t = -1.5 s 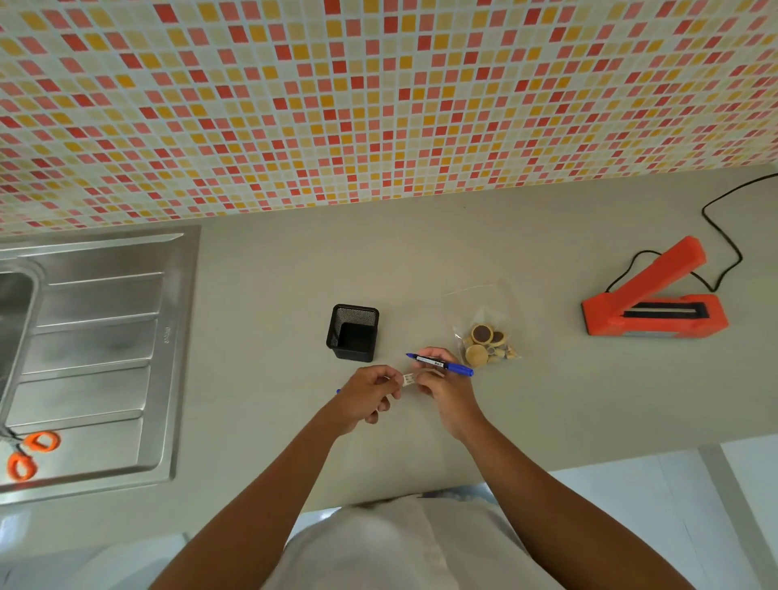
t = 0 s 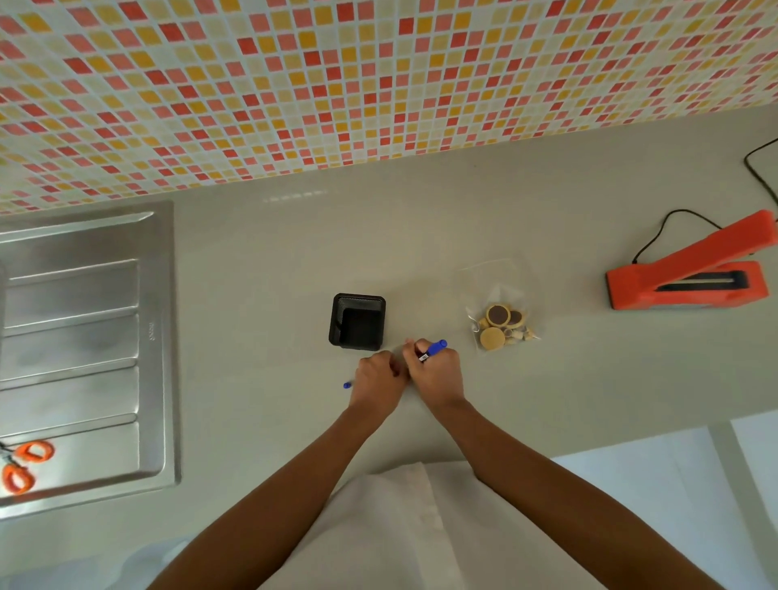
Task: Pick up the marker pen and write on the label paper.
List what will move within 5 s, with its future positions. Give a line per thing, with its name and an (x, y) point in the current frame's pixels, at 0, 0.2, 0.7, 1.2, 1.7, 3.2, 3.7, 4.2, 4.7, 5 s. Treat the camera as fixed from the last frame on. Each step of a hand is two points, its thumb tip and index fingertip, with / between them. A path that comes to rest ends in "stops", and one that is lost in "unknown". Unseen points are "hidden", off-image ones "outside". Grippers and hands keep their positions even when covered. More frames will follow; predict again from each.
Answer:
blue marker pen: (429, 353) (430, 353) (431, 354) (431, 353) (429, 353) (433, 352) (430, 352) (447, 349) stops
right hand: (408, 344)/(418, 366) (409, 343)/(419, 366) (410, 345)/(414, 367) (414, 343)/(418, 366) (411, 346)/(416, 368) (414, 346)/(417, 367) (412, 348)/(416, 371) (424, 341)/(429, 368) (420, 333)/(413, 353) (415, 336)/(412, 356)

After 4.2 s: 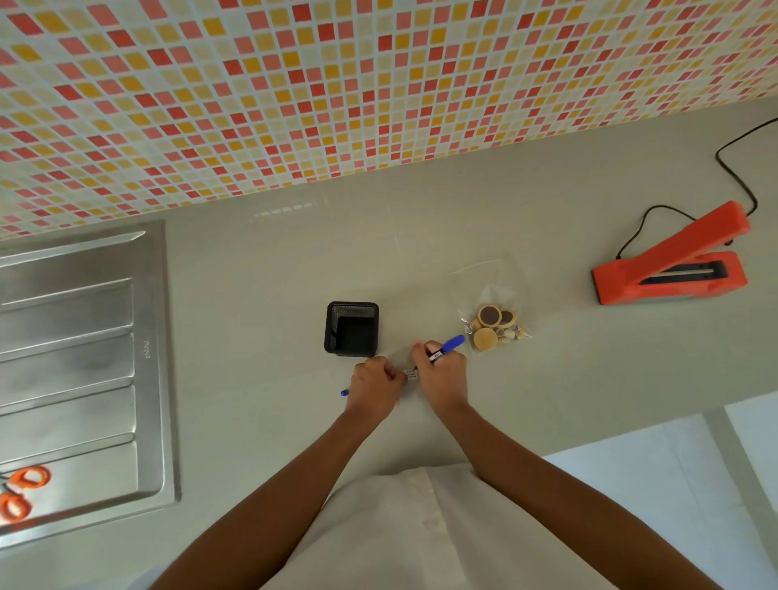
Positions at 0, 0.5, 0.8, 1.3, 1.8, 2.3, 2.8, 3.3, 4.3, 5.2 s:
blue marker pen: (441, 352) (443, 354) (439, 355) (437, 356) (435, 357) (431, 357) (429, 358) (434, 354) (387, 340) (335, 329)
small blue pen cap: (344, 393) (344, 393) (344, 393) (344, 393) (348, 363) (370, 369) (381, 370) hidden hidden hidden
small white label: (411, 375) (407, 376) (402, 373) (393, 373) (393, 373) (393, 374) (398, 373) (403, 371) (400, 364) (399, 370)
left hand: (400, 373)/(396, 379) (398, 374)/(398, 380) (388, 375)/(387, 382) (350, 400)/(339, 379) (350, 380)/(355, 361) (377, 373)/(380, 369) (389, 373)/(389, 368) (394, 363)/(396, 367) (338, 345)/(346, 352) (326, 318)/(325, 319)
right hand: (418, 345)/(425, 371) (414, 336)/(408, 357) (409, 340)/(407, 360) (406, 341)/(407, 363) (403, 343)/(406, 363) (427, 334)/(400, 364) (425, 335)/(399, 362) (420, 340)/(407, 365) (400, 366)/(395, 366) (411, 362)/(398, 365)

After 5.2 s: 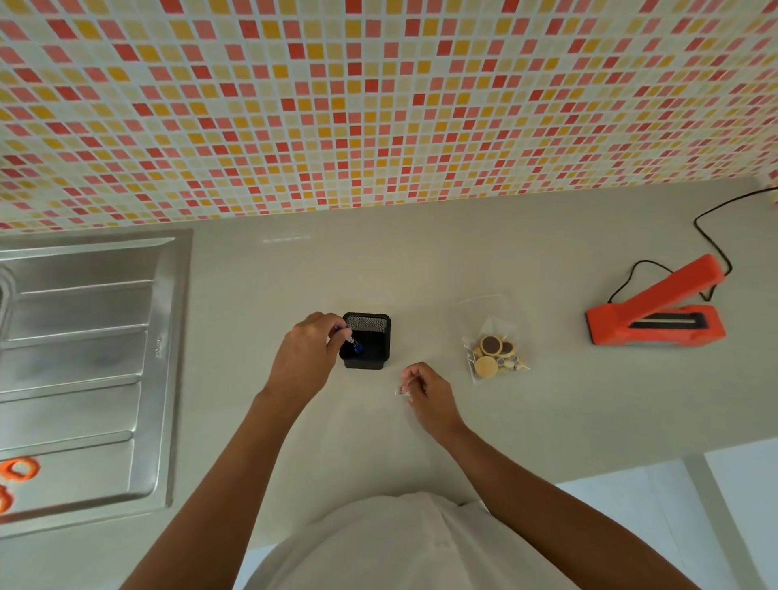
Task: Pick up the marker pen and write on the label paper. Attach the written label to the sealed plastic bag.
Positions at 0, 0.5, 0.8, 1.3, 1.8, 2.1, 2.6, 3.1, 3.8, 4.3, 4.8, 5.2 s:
small white label: (404, 389) (404, 393) (403, 392) (405, 394) (414, 399) (427, 383) (489, 337) (536, 306) (522, 305) (523, 312) (513, 309) (479, 320)
white label backing strip: hidden hidden hidden hidden hidden hidden hidden hidden hidden (499, 319) (436, 363) (389, 371)
left hand: (344, 329)/(341, 330) (398, 397)/(395, 389) (399, 400)/(394, 392) (401, 399)/(397, 393) (399, 402)/(400, 402) (420, 387)/(418, 392) (474, 343)/(479, 342) (527, 313)/(529, 313) (513, 304)/(520, 309) (493, 322)/(505, 326) (429, 370)/(438, 375) (379, 377)/(388, 393)
right hand: (415, 382)/(403, 383) (419, 379)/(408, 382) (417, 381)/(408, 380) (421, 381)/(409, 379) (407, 403)/(406, 391) (422, 385)/(423, 390) (481, 338)/(480, 350) (528, 307)/(532, 320) (532, 306)/(530, 306) (533, 311)/(530, 314) (521, 310)/(519, 314) (486, 321)/(486, 326)

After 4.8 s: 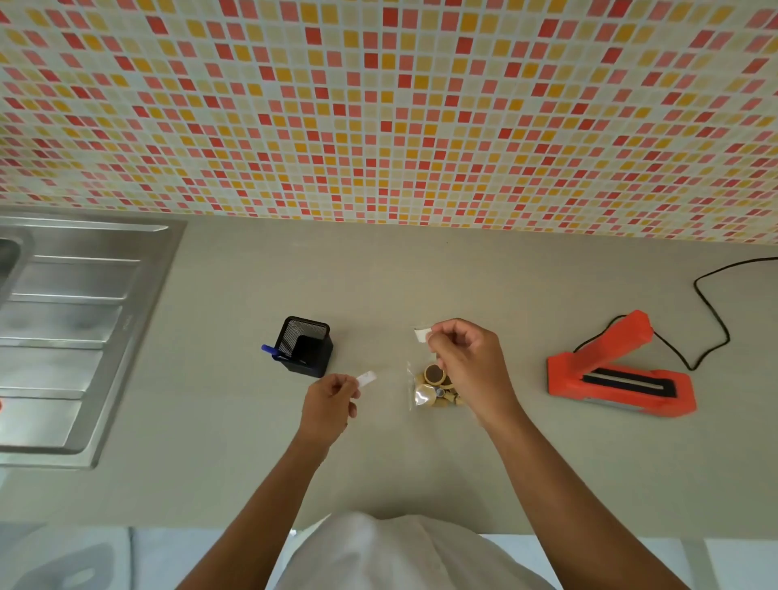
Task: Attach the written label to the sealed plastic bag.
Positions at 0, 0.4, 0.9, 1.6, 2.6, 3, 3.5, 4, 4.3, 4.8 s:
small white label: (423, 335) (392, 341) (388, 339) (398, 346) (425, 386) (441, 382) (437, 353) stops
white label backing strip: (363, 380) (324, 380) (324, 381) hidden (327, 375) stops
left hand: (352, 384)/(360, 391) (313, 384)/(313, 401) (305, 380)/(305, 391) (374, 361)/(385, 359) (424, 390)/(428, 395) (433, 381)/(438, 382) (429, 354)/(431, 355) stops
right hand: (430, 336)/(428, 341) (400, 343)/(397, 347) (395, 341)/(392, 345) (402, 347)/(401, 351) (428, 388)/(430, 387) (442, 382)/(445, 385) (444, 352)/(445, 355) stops

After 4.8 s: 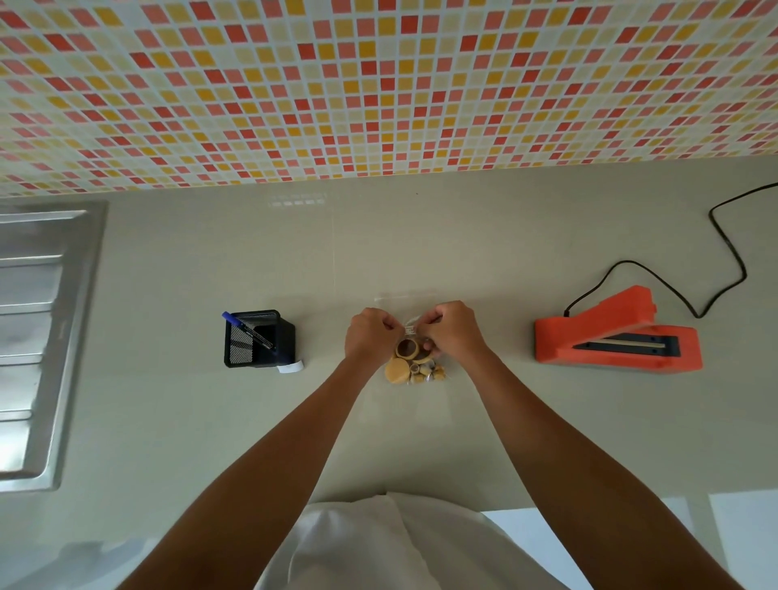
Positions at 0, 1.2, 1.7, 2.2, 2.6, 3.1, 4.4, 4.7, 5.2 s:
small white label: (411, 327) (412, 330) (413, 334) (412, 332) (411, 334) (403, 278) (397, 253) stops
white label backing strip: (291, 367) (291, 367) (291, 367) (291, 367) (291, 367) (291, 367) (291, 368) (299, 357) (300, 280)
clear plastic bag of biscuits: (410, 343) (409, 342) (409, 343) (410, 343) (410, 347) (401, 292) (397, 268) stops
black mesh pen holder: (259, 339) (259, 339) (259, 339) (259, 339) (259, 339) (259, 339) (259, 339) (267, 333) (262, 264)
left hand: (398, 330)/(401, 333) (404, 323)/(386, 335) (406, 333)/(383, 329) (401, 331)/(383, 335) (383, 333)/(373, 347) (376, 291)/(371, 285) (240, 345)/(224, 345) (233, 334)/(246, 356) (226, 264)/(239, 283)
right hand: (420, 331)/(423, 331) (428, 328)/(431, 329) (421, 332)/(430, 329) (417, 331)/(430, 332) (436, 338)/(444, 335) (427, 290)/(433, 285) (296, 376)/(300, 360) (301, 366)/(295, 365) (295, 286)/(299, 292)

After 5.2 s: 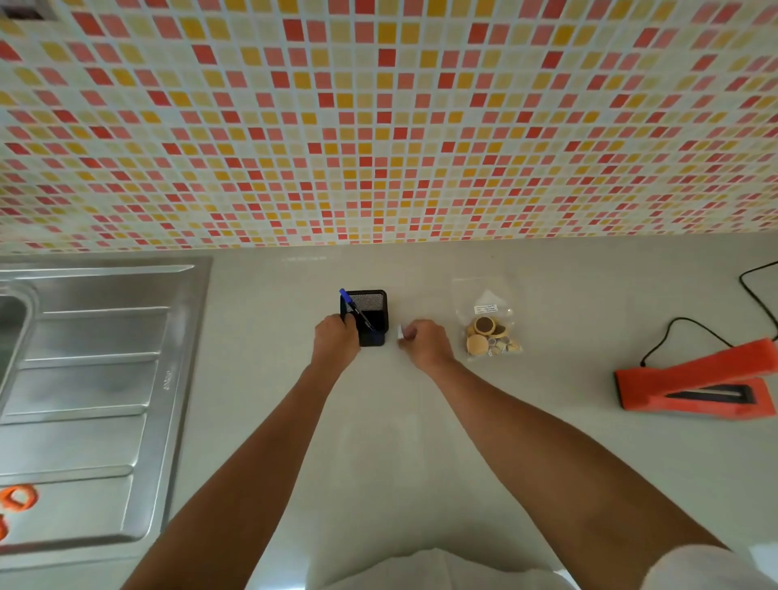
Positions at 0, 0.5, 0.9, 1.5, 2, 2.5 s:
orange heat sealer: (695, 392) (695, 392) (695, 392) (689, 394) (660, 346) (631, 303)
left hand: (347, 316)/(352, 335) (363, 311)/(331, 300) (543, 385)/(523, 361) (666, 425)/(640, 383) (642, 379)/(626, 343) (624, 333)/(600, 300)
right hand: (398, 338)/(403, 343) (421, 347)/(431, 335) (573, 406)/(576, 401) (754, 438)/(770, 416) (727, 362)/(724, 341) (694, 317)/(687, 297)

